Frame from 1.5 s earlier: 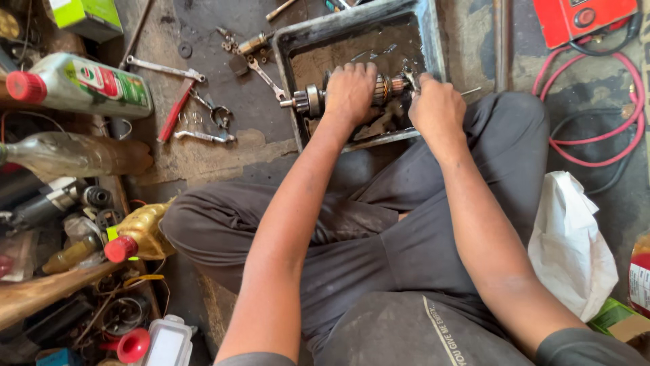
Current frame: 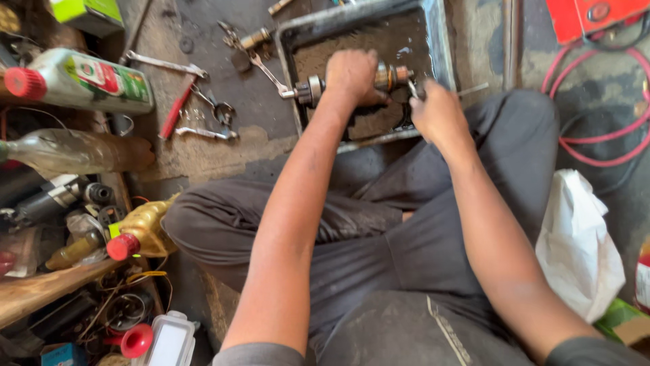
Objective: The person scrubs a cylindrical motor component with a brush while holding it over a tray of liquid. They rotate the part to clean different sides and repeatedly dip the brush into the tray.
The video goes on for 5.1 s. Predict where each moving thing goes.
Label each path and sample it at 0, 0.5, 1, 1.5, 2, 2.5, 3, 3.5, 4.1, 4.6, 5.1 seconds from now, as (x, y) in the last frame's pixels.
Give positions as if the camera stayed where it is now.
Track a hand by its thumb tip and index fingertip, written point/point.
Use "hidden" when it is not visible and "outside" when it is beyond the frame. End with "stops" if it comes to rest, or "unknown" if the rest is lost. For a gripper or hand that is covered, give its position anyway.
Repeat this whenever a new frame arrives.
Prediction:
metal motor armature: (350, 84) (350, 92) (346, 91) (378, 79) (353, 92) (331, 88) (345, 93) (350, 99) (340, 87) (344, 90) (348, 95)
toothbrush: (417, 96) (414, 83) (429, 78) (429, 72) (411, 94) (386, 100) (343, 120) (376, 118) (362, 113) (346, 107) (404, 84)
left hand: (385, 106)/(364, 70) (378, 97)/(366, 54) (360, 86)/(362, 63) (401, 101)/(363, 47) (377, 108)/(347, 61) (353, 83)/(336, 63) (369, 102)/(352, 62) (376, 108)/(360, 67) (369, 88)/(337, 58) (376, 94)/(350, 64) (371, 101)/(353, 67)
right hand: (413, 97)/(422, 93) (414, 87)/(414, 76) (431, 87)/(435, 77) (436, 78)/(440, 66) (413, 102)/(427, 96) (407, 120)/(407, 101) (363, 131)/(360, 108) (390, 128)/(388, 104) (380, 128)/(380, 107) (371, 134)/(369, 117) (406, 87)/(414, 80)

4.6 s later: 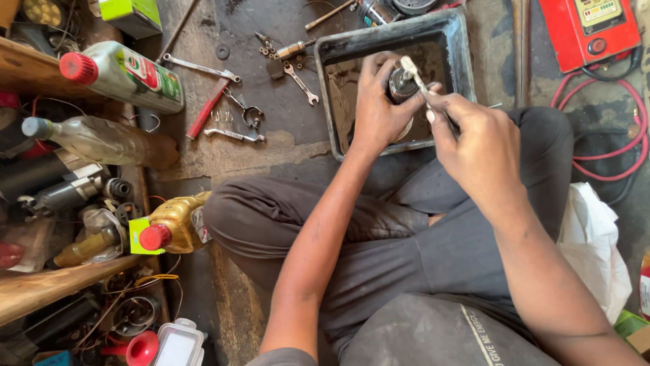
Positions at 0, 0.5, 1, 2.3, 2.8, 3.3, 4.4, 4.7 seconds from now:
metal motor armature: (401, 89) (407, 92) (386, 99) (391, 98) (401, 103) (404, 108) (392, 100) (390, 98)
toothbrush: (426, 93) (443, 93) (423, 110) (431, 87) (461, 126) (467, 134) (459, 127) (457, 122)
left hand: (432, 94)/(409, 67) (427, 99)/(415, 68) (405, 102)/(393, 63) (408, 104)/(396, 67) (423, 121)/(416, 81) (424, 124)/(416, 84) (421, 111)/(395, 79) (415, 109)/(396, 74)
right hand: (437, 122)/(435, 108) (442, 97)/(449, 92) (437, 126)/(435, 109) (441, 105)/(443, 89) (454, 148)/(468, 133) outside/(422, 365) (463, 132)/(478, 121) (463, 133)/(474, 124)

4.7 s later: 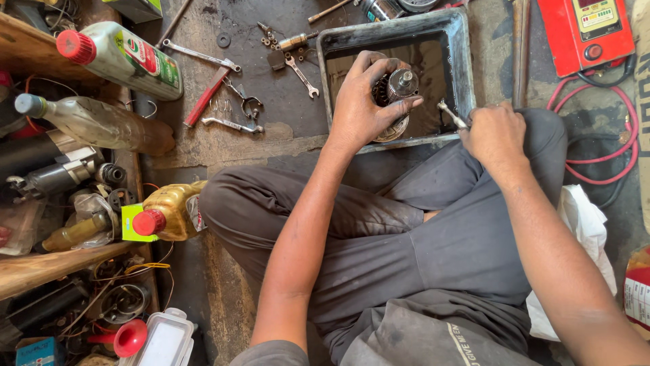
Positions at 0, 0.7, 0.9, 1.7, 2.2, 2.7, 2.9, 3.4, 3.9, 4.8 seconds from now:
metal motor armature: (395, 91) (392, 100) (393, 101) (396, 98) (407, 104) (402, 102) (401, 103) (399, 96) (392, 104) (381, 96)
toothbrush: (458, 121) (452, 105) (423, 100) (434, 107) (426, 106) (439, 113) (432, 106) (431, 113) (421, 116) (432, 102)
left hand: (419, 104)/(402, 68) (419, 113)/(406, 77) (418, 117)/(405, 87) (421, 107)/(403, 63) (427, 119)/(402, 84) (421, 112)/(408, 78) (418, 113)/(406, 78) (410, 111)/(405, 75) (423, 113)/(396, 86) (406, 105)/(390, 70)
right hand: (462, 133)/(473, 124) (467, 122)/(464, 102) (437, 122)/(435, 101) (443, 121)/(439, 102) (442, 129)/(440, 111) (446, 131)/(445, 113) (445, 132)/(444, 113) (439, 132)/(437, 114) (428, 135)/(425, 116) (441, 114)/(439, 99)

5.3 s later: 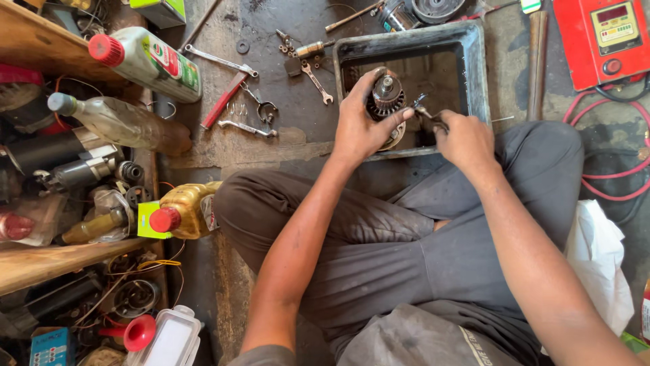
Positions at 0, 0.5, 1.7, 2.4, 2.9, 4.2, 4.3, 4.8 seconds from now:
metal motor armature: (386, 100) (393, 80) (390, 83) (388, 81) (390, 79) (404, 81) (409, 84) (401, 84)
toothbrush: (431, 116) (435, 131) (415, 85) (446, 99) (418, 78) (433, 80) (444, 98) (428, 77)
left hand: (411, 113)/(387, 71) (418, 90)/(397, 48) (407, 98)/(391, 41) (407, 96)/(390, 39) (403, 95)/(388, 45) (423, 98)/(407, 54) (426, 99)/(410, 52) (417, 99)/(404, 51)
right hand: (435, 133)/(438, 126) (440, 133)/(439, 123) (418, 110)/(418, 94) (448, 116)/(448, 102) (422, 99)/(422, 83) (440, 107)/(439, 89) (440, 108)/(438, 90) (437, 99)/(436, 86)

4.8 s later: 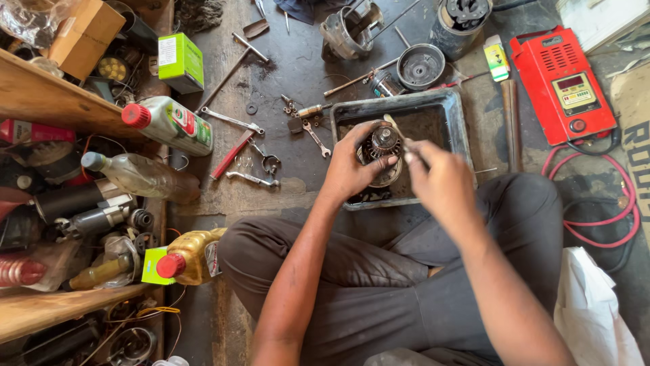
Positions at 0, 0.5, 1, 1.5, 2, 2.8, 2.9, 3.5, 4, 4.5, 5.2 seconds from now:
toothbrush: (404, 141) (433, 161) (406, 153) (410, 165) (425, 135) (428, 168) (427, 172) (404, 144) (429, 158) (417, 160) (426, 155)
left hand: (396, 160)/(382, 121) (401, 163)/(385, 120) (397, 163)/(380, 118) (398, 163)/(381, 120) (397, 170)/(390, 124) (396, 166)/(376, 118) (395, 167)/(381, 117) (401, 152)/(380, 112) (407, 156)/(386, 114) (405, 162)/(389, 116) (399, 153)/(374, 108)
right hand: (413, 159)/(412, 148) (433, 181)/(433, 168) (413, 176)/(411, 161) (413, 177)/(410, 162) (424, 149)/(424, 140) (431, 181)/(434, 173) (428, 182)/(431, 177) (414, 167)/(412, 152) (434, 167)/(435, 153) (415, 167)/(416, 155) (426, 167)/(425, 158)

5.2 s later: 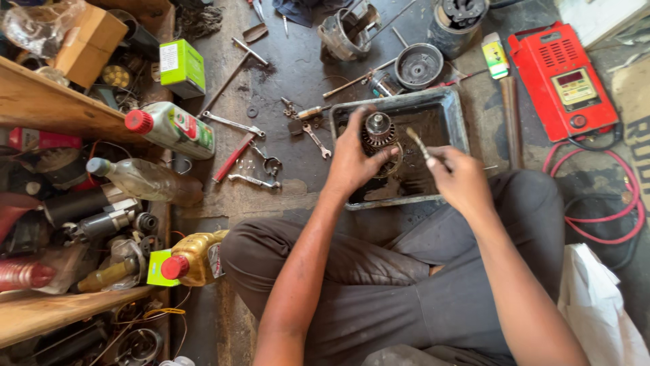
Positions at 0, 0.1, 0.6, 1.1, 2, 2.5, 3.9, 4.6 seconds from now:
metal motor armature: (379, 135) (383, 134) (379, 144) (382, 143) (358, 142) (379, 131) (386, 130) (381, 137)
toothbrush: (425, 153) (418, 155) (406, 145) (428, 158) (395, 170) (404, 161) (409, 161) (433, 162)
left hand: (398, 151)/(372, 106) (398, 150)/(375, 107) (392, 161)/(384, 120) (399, 162)/(383, 126) (378, 137)/(346, 126) (401, 137)/(373, 114) (408, 141)/(383, 113) (388, 157)/(373, 117)
right hand: (425, 165)/(424, 156) (423, 161)/(422, 149) (416, 156)/(415, 146) (428, 171)/(429, 165) (398, 186)/(397, 175) (406, 172)/(406, 162) (414, 174)/(412, 163) (436, 173)/(438, 167)

